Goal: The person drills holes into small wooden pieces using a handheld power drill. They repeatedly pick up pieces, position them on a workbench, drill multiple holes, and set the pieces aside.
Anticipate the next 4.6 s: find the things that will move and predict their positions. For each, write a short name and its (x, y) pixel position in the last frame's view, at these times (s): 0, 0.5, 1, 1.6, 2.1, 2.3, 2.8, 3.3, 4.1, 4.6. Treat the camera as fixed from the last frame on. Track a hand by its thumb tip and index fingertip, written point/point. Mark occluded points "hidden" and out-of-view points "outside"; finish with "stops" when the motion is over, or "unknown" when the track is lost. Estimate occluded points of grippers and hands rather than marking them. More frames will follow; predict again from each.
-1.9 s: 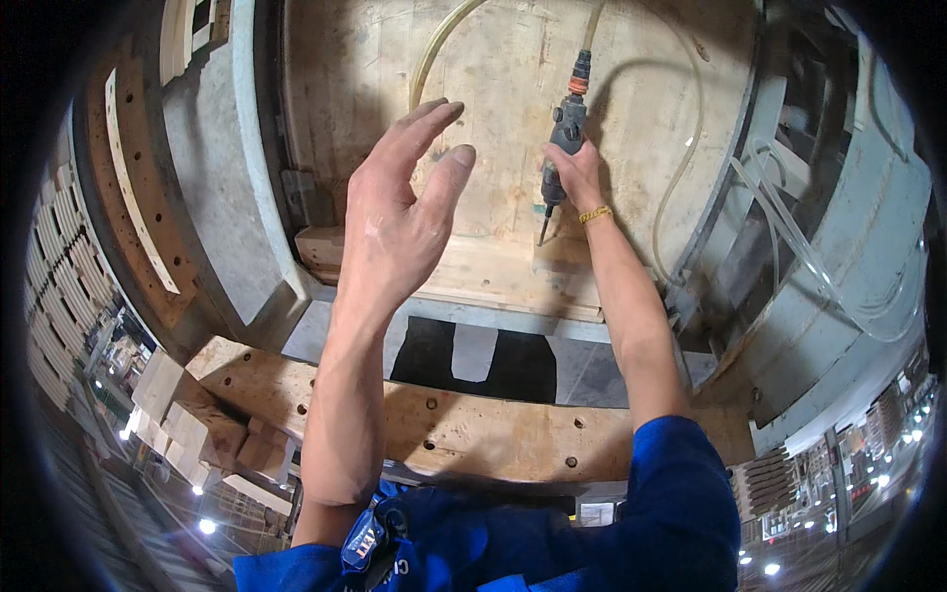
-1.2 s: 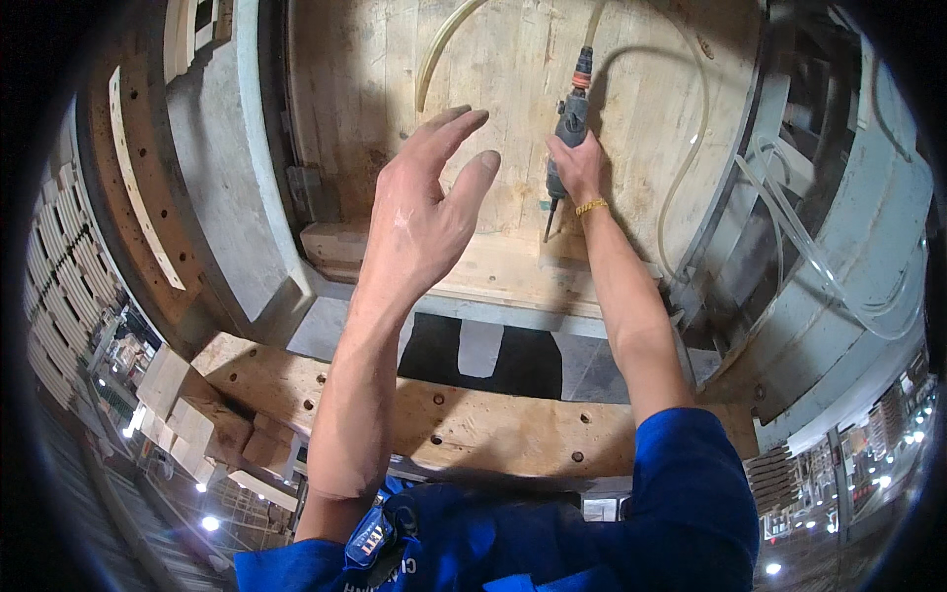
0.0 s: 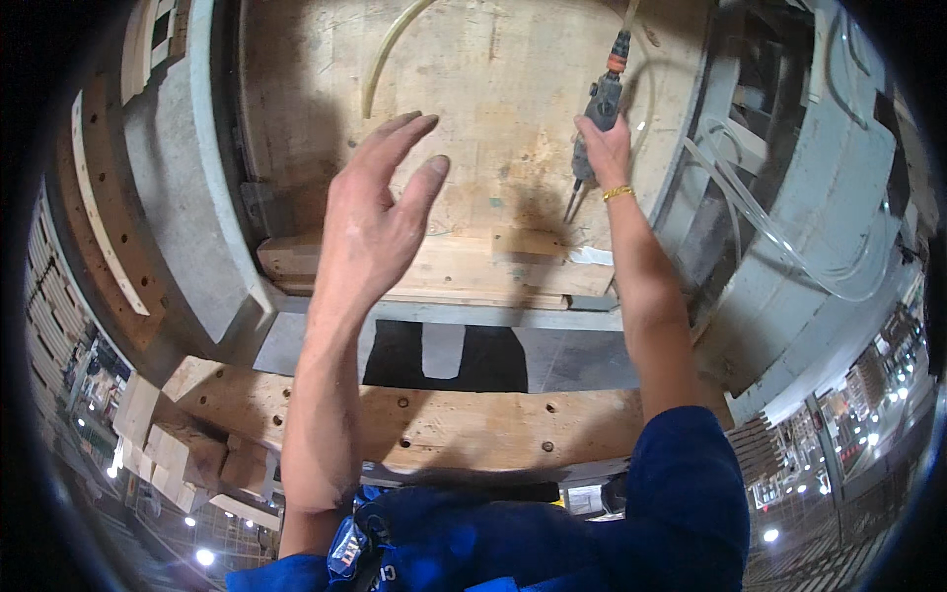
gray pneumatic drill: (596, 124) (580, 141) (584, 147) (577, 141) (615, 102) (616, 133) (617, 129) (578, 119) (617, 142) (596, 133)
flat plain wooden block: (528, 244) (528, 244) (528, 244) (528, 244) (534, 245) (532, 225) (460, 142) (391, 99) (399, 58) (399, 58)
left hand: (441, 162)/(426, 123) (440, 163)/(426, 129) (444, 165)/(430, 132) (444, 167)/(432, 130) (508, 256)/(507, 244) (508, 232)/(504, 219) (427, 162)/(439, 155) (377, 127)/(383, 121) (434, 132)/(434, 124) (400, 122)/(402, 109)
right hand: (576, 117)/(589, 121) (562, 138)/(575, 137) (564, 143)/(577, 145) (562, 137)/(577, 138) (586, 105)/(609, 93) (587, 130)/(607, 121) (585, 131)/(602, 113) (553, 122)/(566, 104) (583, 146)/(605, 114) (560, 148)/(582, 102)

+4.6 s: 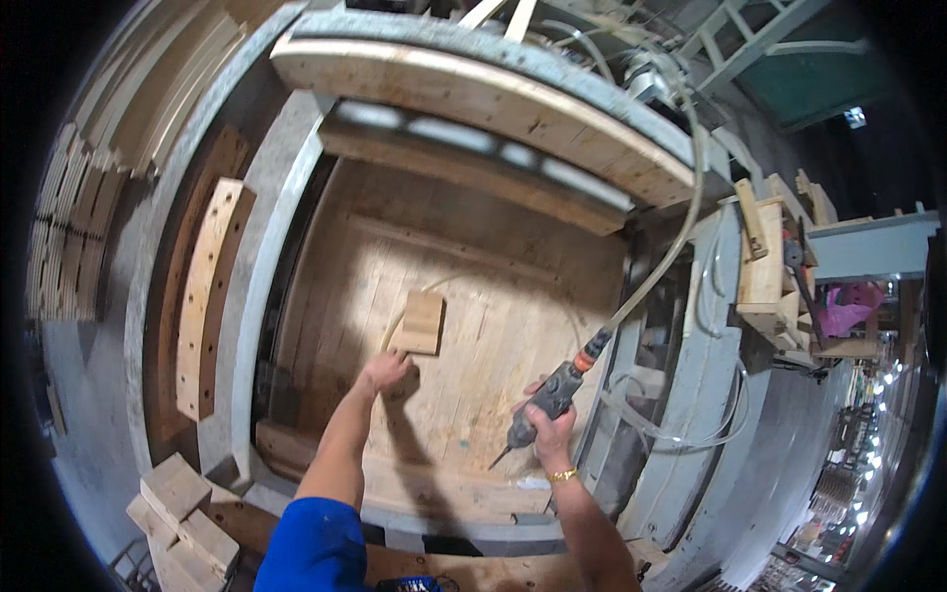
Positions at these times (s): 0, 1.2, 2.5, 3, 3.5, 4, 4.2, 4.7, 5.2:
gray pneumatic drill: (550, 398) (543, 576) hidden hidden hidden hidden hidden hidden hidden
left hand: (405, 368)/(408, 358) outside outside outside (163, 509)/(162, 486) (169, 515)/(167, 492) stops
right hand: (532, 407)/(543, 380) (603, 559)/(508, 564) unknown

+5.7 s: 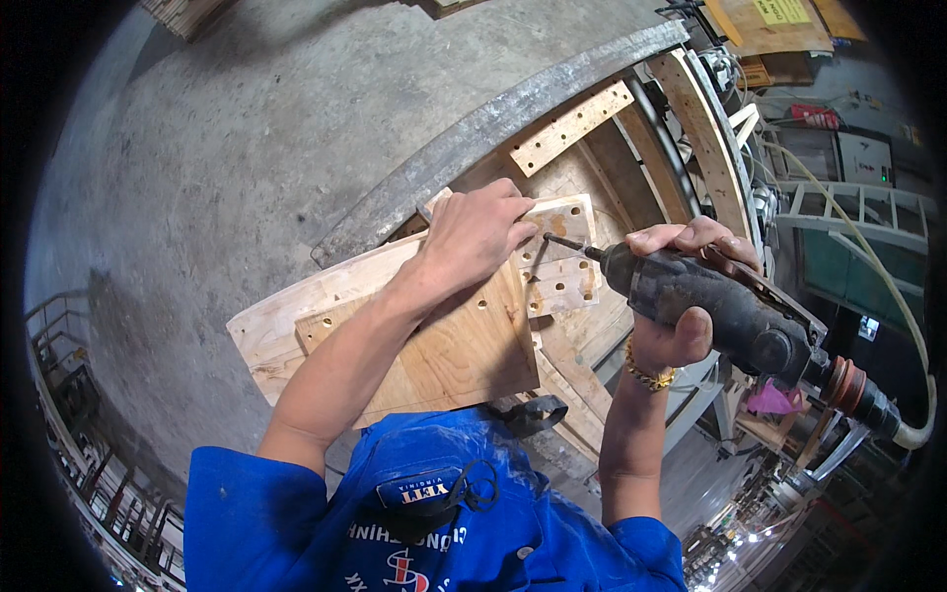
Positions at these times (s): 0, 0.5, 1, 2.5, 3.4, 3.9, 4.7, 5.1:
gray pneumatic drill: (713, 309) (729, 292) (772, 404) (637, 431) (656, 427) (648, 426) (641, 428) (634, 434)
left hand: (527, 229)/(527, 208) (527, 223)/(528, 204) (511, 217)/(501, 203) (750, 367)/(748, 360) (747, 331)/(745, 329) (761, 329)/(759, 330) (748, 325)/(747, 321) (760, 386)/(765, 383)
right hand: (694, 320)/(733, 231) (677, 271)/(718, 220) (776, 417)/(798, 358) (629, 447)/(624, 435) (651, 460)/(643, 453) (643, 453)/(636, 444) (637, 452)/(628, 442) (629, 444)/(623, 436)

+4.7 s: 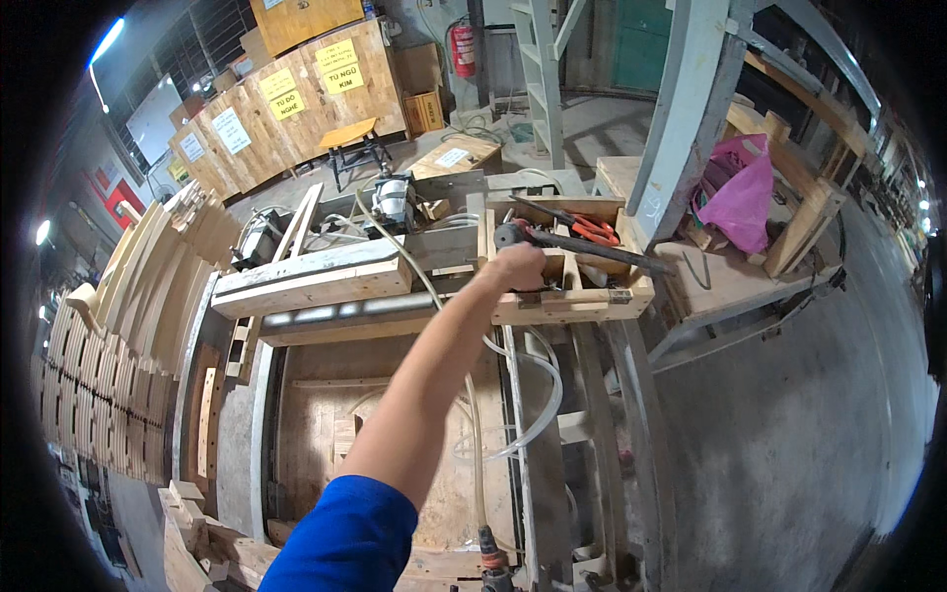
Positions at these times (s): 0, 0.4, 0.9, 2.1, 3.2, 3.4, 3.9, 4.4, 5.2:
gray pneumatic drill: (496, 570) (519, 575) outside (318, 565) (313, 563) (298, 567) (241, 572) (176, 570) (103, 527)
wooden block with drilled holes: hidden hidden hidden hidden (252, 563) (269, 579) (176, 579) (183, 576) (187, 573)
left hand: (534, 272)/(531, 271) (407, 389)/(445, 356) outside (231, 552)/(226, 549) (241, 544)/(234, 537) (254, 553)/(246, 538) (162, 572)/(174, 578) (191, 589)/(171, 567) (199, 590)/(179, 569)
right hand: outside outside/(510, 585) outside (315, 564)/(316, 534) (310, 560)/(308, 532) (294, 562)/(288, 540) (225, 567)/(222, 540) (161, 566)/(158, 542) unknown

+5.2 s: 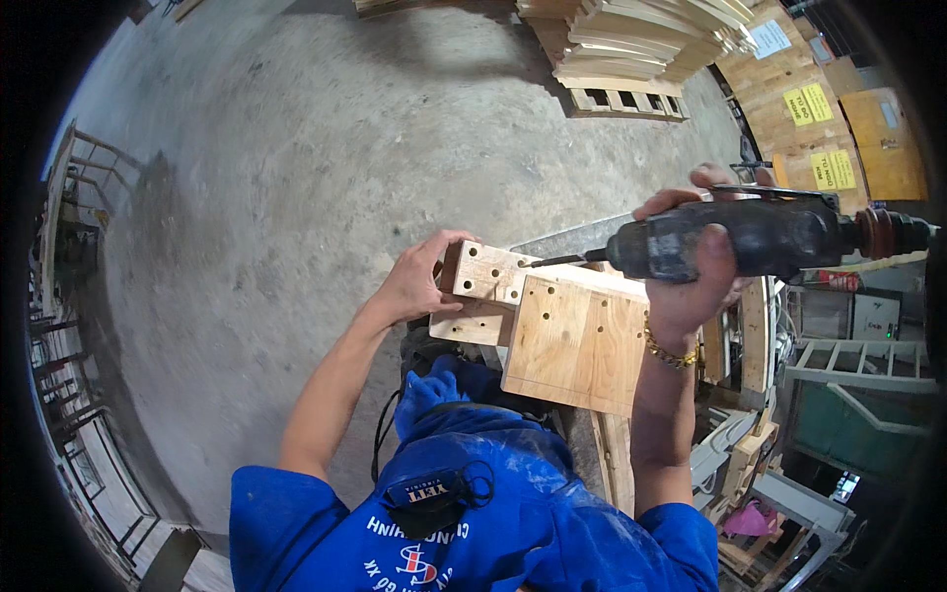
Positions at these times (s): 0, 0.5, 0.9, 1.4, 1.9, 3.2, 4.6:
gray pneumatic drill: (732, 240) (682, 292) (666, 297) (675, 301) (656, 300) (642, 287) (715, 438)
left hand: (464, 305)/(471, 242) (481, 308)/(474, 240) (479, 307)/(474, 243) (478, 301)/(473, 237) (475, 304)/(473, 240) (474, 298)/(476, 238) (585, 430)/(593, 427)
right hand: (717, 229)/(755, 169) (610, 289)/(704, 192) (594, 295)/(687, 200) (607, 292)/(702, 202) (583, 297)/(673, 207) (566, 295)/(640, 215) (732, 447)/(740, 417)

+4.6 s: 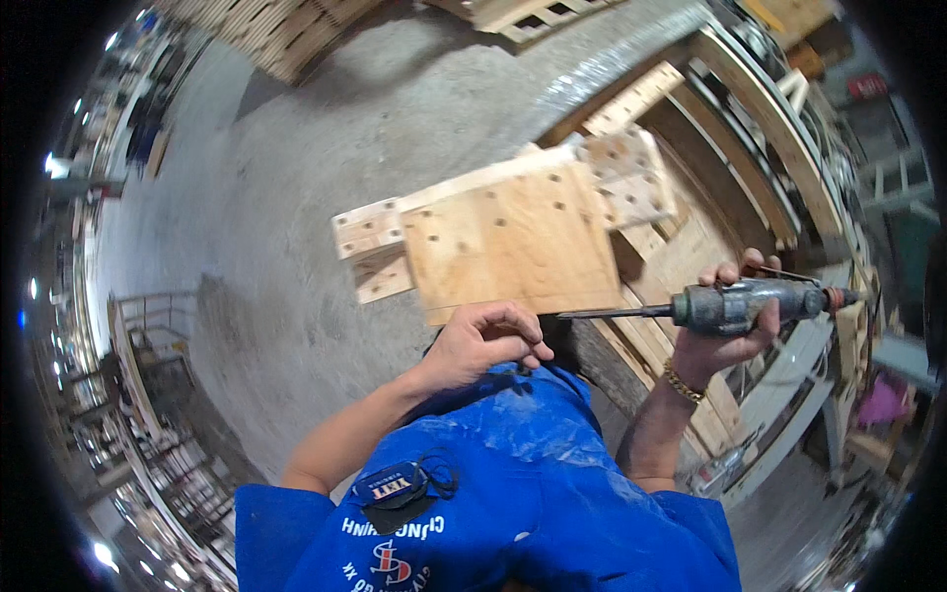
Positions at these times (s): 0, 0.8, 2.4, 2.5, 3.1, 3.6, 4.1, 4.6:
gray pneumatic drill: (744, 305) (782, 364) (794, 347) (790, 344) (459, 156) (329, 184) (340, 191) (342, 203)
wooden block with drilled holes: (624, 258) (624, 258) (404, 300) (373, 302) (376, 274) (384, 272) (386, 270) (376, 272)
left hand: (525, 342)/(536, 336) (696, 302)/(691, 316) (434, 340)/(413, 288) (383, 331)/(350, 278) (425, 287)/(364, 250) (428, 286)/(372, 248) (431, 286)/(375, 249) (425, 291)/(370, 252)
right hand: (773, 310)/(774, 260) (801, 367)/(800, 345) (817, 356)/(818, 313) (815, 355)/(817, 309) (424, 163)/(464, 52) (290, 209)/(339, 91) (316, 218)/(340, 113) (339, 228)/(325, 129)

